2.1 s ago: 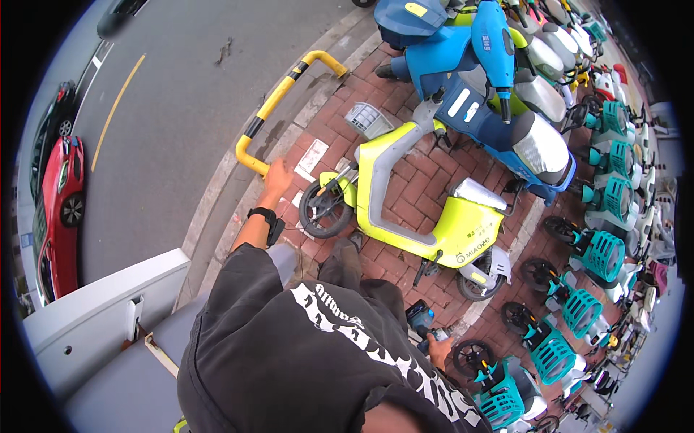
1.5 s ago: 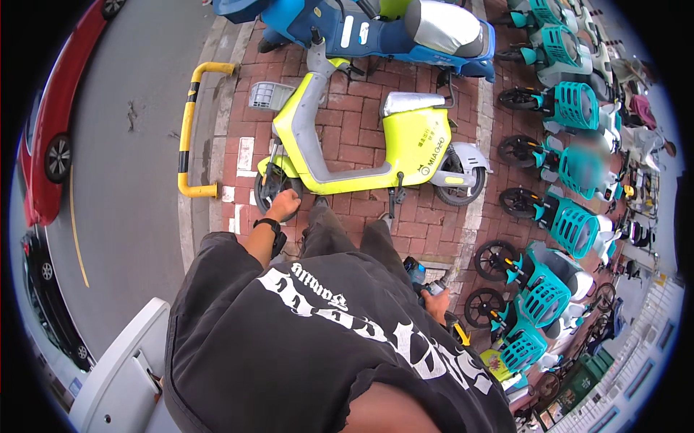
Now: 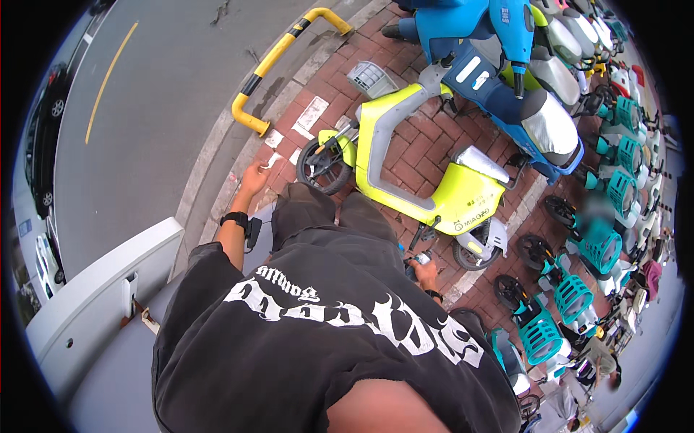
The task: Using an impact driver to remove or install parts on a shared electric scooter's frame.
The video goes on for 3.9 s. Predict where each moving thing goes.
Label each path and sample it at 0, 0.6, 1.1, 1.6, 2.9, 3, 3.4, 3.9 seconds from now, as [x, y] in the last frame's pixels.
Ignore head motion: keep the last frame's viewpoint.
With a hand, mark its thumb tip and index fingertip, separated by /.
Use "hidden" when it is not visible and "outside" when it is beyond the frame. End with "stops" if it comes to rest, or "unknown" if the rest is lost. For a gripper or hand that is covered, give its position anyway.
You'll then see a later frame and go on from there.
teal cordless impact driver: [416, 262] [399, 154] [343, 39] [313, 51] [311, 61] stops
left hand: [269, 172]/[266, 167] [246, 125]/[247, 127] [227, 89]/[230, 90] [226, 133]/[228, 138] [250, 31]/[243, 38] [251, 30]/[249, 32] [287, 42]/[288, 45] [332, 79]/[330, 79]
right hand: [410, 262]/[428, 262] [397, 148]/[422, 150] [340, 31]/[362, 27] [308, 47]/[321, 43] [367, 116]/[367, 118] [342, 145]/[342, 147] [312, 238]/[315, 237] [367, 265]/[364, 262]

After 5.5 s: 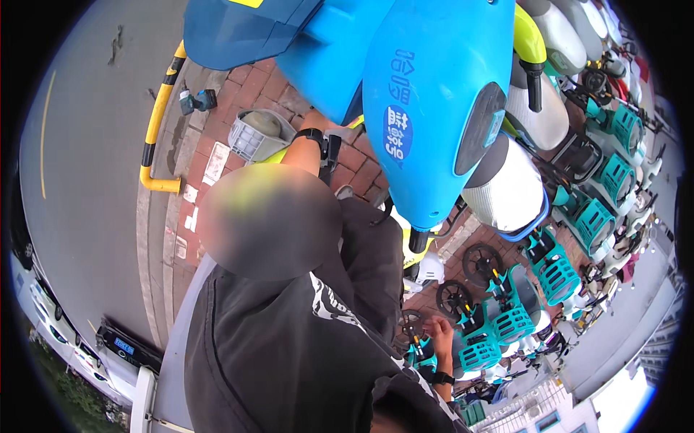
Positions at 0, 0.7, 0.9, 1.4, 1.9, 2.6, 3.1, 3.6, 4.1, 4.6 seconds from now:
lime-green electric scooter with grey basket: [280, 158] [280, 230] [286, 247] [293, 279] [312, 301] [311, 333] [320, 352] [317, 332] [329, 353] [341, 374]
left hand: [337, 100]/[347, 104] [377, 167]/[374, 168] [368, 214]/[366, 213] [359, 309]/[357, 299] [357, 386]/[356, 376] [357, 378]/[351, 379] [325, 388]/[323, 391] [361, 349]/[354, 352] [356, 362]/[347, 363] [321, 402]/[306, 391]
right hand: [435, 322]/[432, 320] [426, 237]/[425, 234] [421, 227]/[419, 226] [385, 174]/[379, 176] [381, 231]/[377, 232] [329, 280]/[324, 280] [291, 368]/[294, 369] [274, 402]/[270, 390] [293, 321]/[311, 311] outside

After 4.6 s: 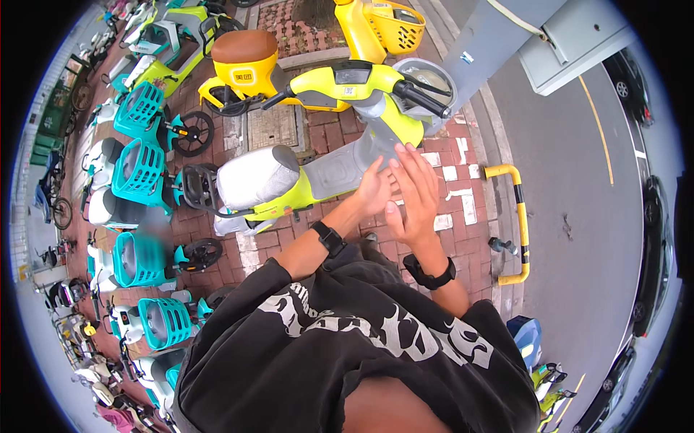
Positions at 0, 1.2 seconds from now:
left hand: [376, 153]/[401, 161] [253, 57]/[251, 47]
right hand: [384, 190]/[389, 152] [250, 157]/[253, 158]

